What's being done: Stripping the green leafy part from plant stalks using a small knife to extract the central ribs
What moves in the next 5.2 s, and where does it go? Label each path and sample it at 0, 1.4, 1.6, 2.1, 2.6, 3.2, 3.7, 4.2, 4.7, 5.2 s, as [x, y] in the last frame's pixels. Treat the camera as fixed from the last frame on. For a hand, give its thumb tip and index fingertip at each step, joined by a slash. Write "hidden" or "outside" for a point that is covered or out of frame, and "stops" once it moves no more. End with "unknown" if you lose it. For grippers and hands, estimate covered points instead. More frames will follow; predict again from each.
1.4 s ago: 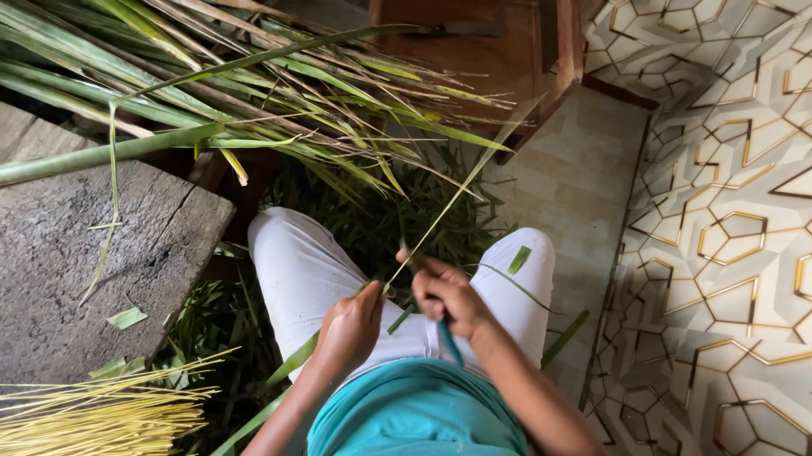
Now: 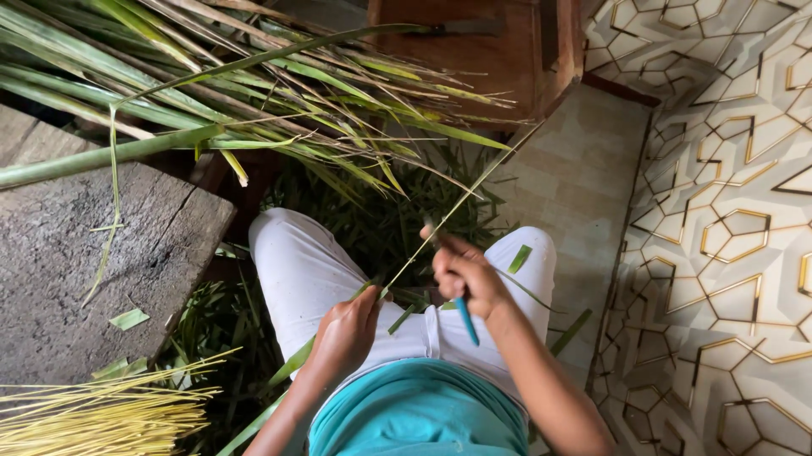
small knife with blue handle: [454, 285] [424, 316] [427, 315] [429, 309] [454, 270] [440, 279] [423, 287] [460, 268] [454, 296] [437, 315]
partly stripped palm leaf rib: [434, 232] [468, 206] [452, 204] [449, 205] [422, 210] [419, 224] [410, 234] [408, 211] [458, 201] [498, 200]
left hand: [379, 307]/[380, 305] [391, 279]/[394, 294] [391, 281]/[388, 296] [402, 288]/[390, 294] [377, 292]/[371, 298] [375, 297]/[373, 323] [338, 318]/[362, 339] [335, 333]/[345, 328] [388, 296]/[391, 305] [401, 290]/[406, 298]
right hand: [439, 256]/[427, 235] [399, 294]/[403, 295] [404, 296]/[410, 299] [409, 284]/[404, 280] [443, 239]/[439, 209] [426, 250]/[416, 223] [410, 263]/[394, 241] [457, 237]/[445, 207] [442, 265]/[432, 232] [415, 288]/[419, 295]

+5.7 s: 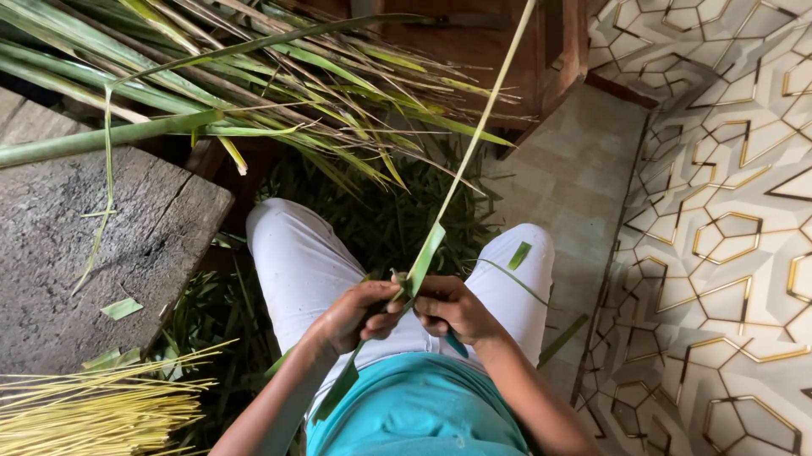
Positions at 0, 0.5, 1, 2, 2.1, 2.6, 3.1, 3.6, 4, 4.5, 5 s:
small knife with blue handle: [431, 315] [443, 295] [467, 251] [466, 266] [438, 299] [471, 266] [451, 287] [426, 316] [430, 316] [431, 313] [464, 269]
partly stripped palm leaf rib: [457, 181] [463, 172] [462, 189] [466, 174] [466, 178] [472, 175] [496, 179] [508, 172] [501, 169] [476, 160] [467, 152]
left hand: [396, 284]/[393, 304] [406, 293]/[396, 299] [390, 309]/[370, 311] [382, 307]/[374, 302] [388, 294]/[387, 301] [388, 306]/[386, 318] [388, 297]/[390, 306] [398, 284]/[401, 295] [393, 284]/[387, 298] [398, 279]/[402, 297] [384, 281]/[385, 296]
right hand: [410, 297]/[407, 295] [428, 272]/[421, 250] [469, 213]/[461, 193] [452, 232]/[444, 203] [415, 269]/[412, 273] [462, 232]/[457, 209] [443, 258]/[429, 228] [411, 293]/[409, 288] [411, 299]/[417, 303] [411, 286]/[413, 291] [459, 240]/[467, 208]

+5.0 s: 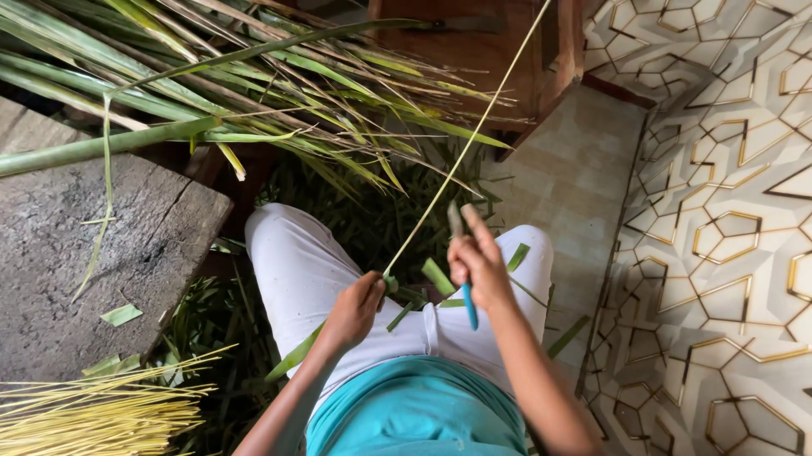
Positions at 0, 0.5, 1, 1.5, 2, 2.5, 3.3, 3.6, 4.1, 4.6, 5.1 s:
small knife with blue handle: [463, 270] [452, 287] [437, 293] [421, 312] [421, 314] [426, 310] [441, 293] [434, 303] [427, 311] [442, 302] [475, 267]
partly stripped palm leaf rib: [464, 153] [505, 154] [509, 154] [539, 164] [545, 175] [542, 156] [478, 133] [482, 134] [529, 148] [500, 133] [513, 143]
left hand: [384, 283]/[385, 298] [386, 289]/[392, 291] [392, 294]/[396, 289] [397, 289]/[399, 289] [390, 281]/[389, 300] [400, 280]/[403, 299] [386, 270]/[396, 276] [394, 275]/[392, 299] [393, 281]/[394, 290] [411, 296]/[403, 291] [390, 308]/[394, 297]
right hand: [457, 241]/[465, 209] [437, 259]/[428, 229] [428, 267]/[416, 240] [403, 290]/[401, 284] [400, 300]/[402, 299] [410, 293]/[412, 297] [423, 270]/[418, 234] [417, 280]/[408, 258] [410, 292]/[400, 268] [424, 276]/[416, 262] [467, 239]/[458, 213]

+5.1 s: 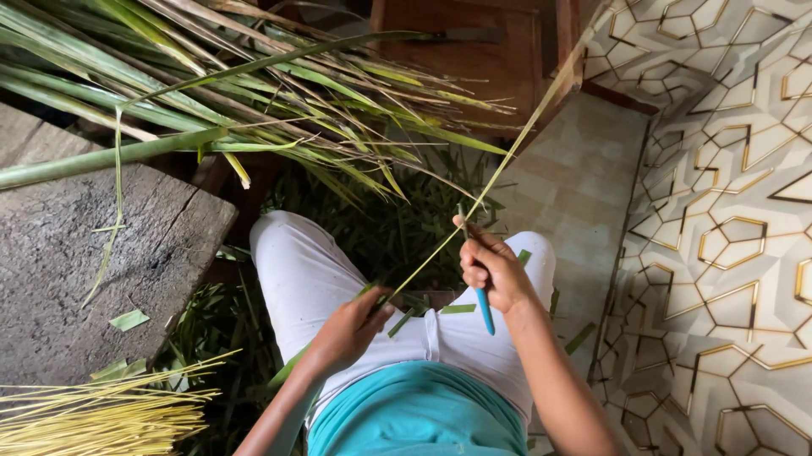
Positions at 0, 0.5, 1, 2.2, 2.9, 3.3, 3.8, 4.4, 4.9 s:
small knife with blue handle: [477, 272] [513, 258] [437, 322] [438, 314] [440, 273] [433, 292] [434, 294] [421, 313] [466, 268]
partly stripped palm leaf rib: [514, 149] [486, 148] [272, 338] [341, 331] [363, 327] [342, 352] stops
left hand: [392, 312]/[396, 301] [390, 300]/[396, 293] [402, 267]/[403, 264] [413, 287]/[419, 286] [387, 305]/[391, 304] [375, 282]/[384, 287] [390, 289]/[396, 291] [395, 284]/[397, 281] [384, 300]/[389, 301]
right hand: [469, 244]/[459, 219] [513, 224]/[513, 193] [431, 292]/[423, 259] [427, 290]/[421, 261] [430, 243]/[425, 232] [426, 261]/[424, 251] [419, 266]/[414, 263] [405, 283]/[396, 265] [459, 238]/[453, 219]

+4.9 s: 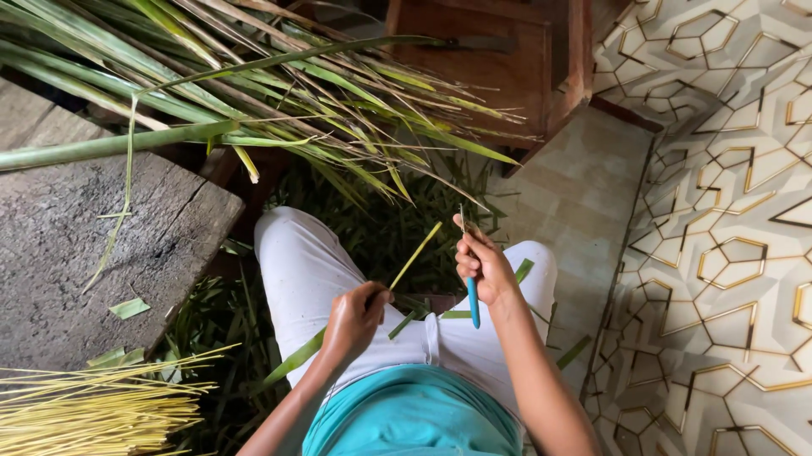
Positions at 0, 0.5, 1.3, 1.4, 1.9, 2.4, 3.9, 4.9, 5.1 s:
small knife with blue handle: [469, 267] [439, 297] [445, 294] [457, 279] [425, 317] [448, 306] [440, 282] [440, 294] [438, 296]
partly stripped palm leaf rib: [349, 346] [350, 361] [354, 338] [353, 341] [340, 358] [332, 360] outside outside outside
long green palm leaf: [71, 152] [71, 152] [71, 152] [71, 152] [71, 152] [71, 152] [71, 152] [21, 172] [33, 170]
left hand: [387, 296]/[392, 297] [394, 289]/[401, 294] [393, 290]/[397, 294] [389, 298]/[395, 300] [390, 282]/[400, 288] [386, 288]/[393, 296] [148, 363]/[153, 353] [198, 143]/[183, 146] [202, 171]/[191, 179]
right hand: [463, 237]/[457, 218] [429, 266]/[418, 248] [434, 262]/[422, 247] [448, 246]/[439, 224] [412, 293]/[401, 265] [431, 272]/[418, 245] [432, 251]/[421, 237] [432, 263]/[422, 246] [430, 265]/[421, 247]

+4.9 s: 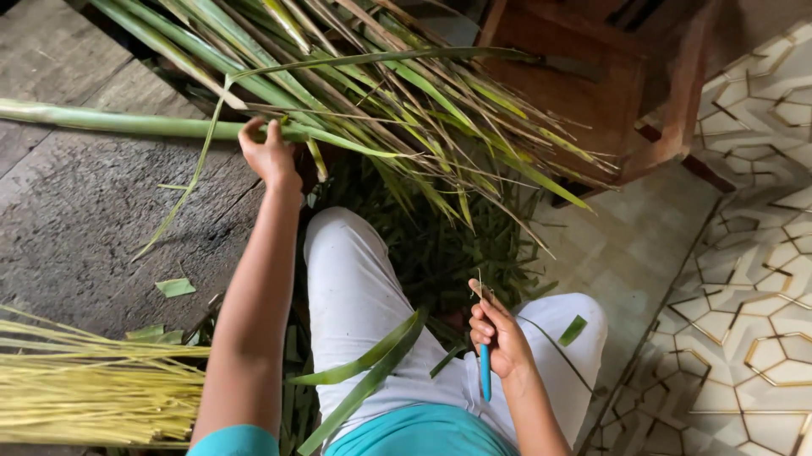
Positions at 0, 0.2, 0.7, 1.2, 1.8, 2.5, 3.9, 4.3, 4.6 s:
small knife with blue handle: [483, 337] [482, 339] [477, 344] [474, 351] [479, 365] [493, 376] [507, 370] [510, 370] [496, 372]
long green palm leaf: [108, 122] [123, 127] [27, 209] [491, 114] [611, 227] [673, 279] [658, 264] [657, 267] [667, 274]
left hand: [273, 118]/[258, 118] [274, 150]/[260, 155] [191, 259]/[187, 237] [369, 326]/[372, 302] [458, 327]/[466, 330] [470, 330]/[467, 345] [479, 332]/[478, 351] stops
right hand: [483, 302]/[475, 280] [482, 305]/[474, 281] [483, 311]/[474, 289] [479, 324]/[465, 303] [475, 339]/[472, 316] [478, 344]/[483, 356] [505, 338]/[510, 301] [501, 338]/[495, 326] [483, 345]/[483, 340]

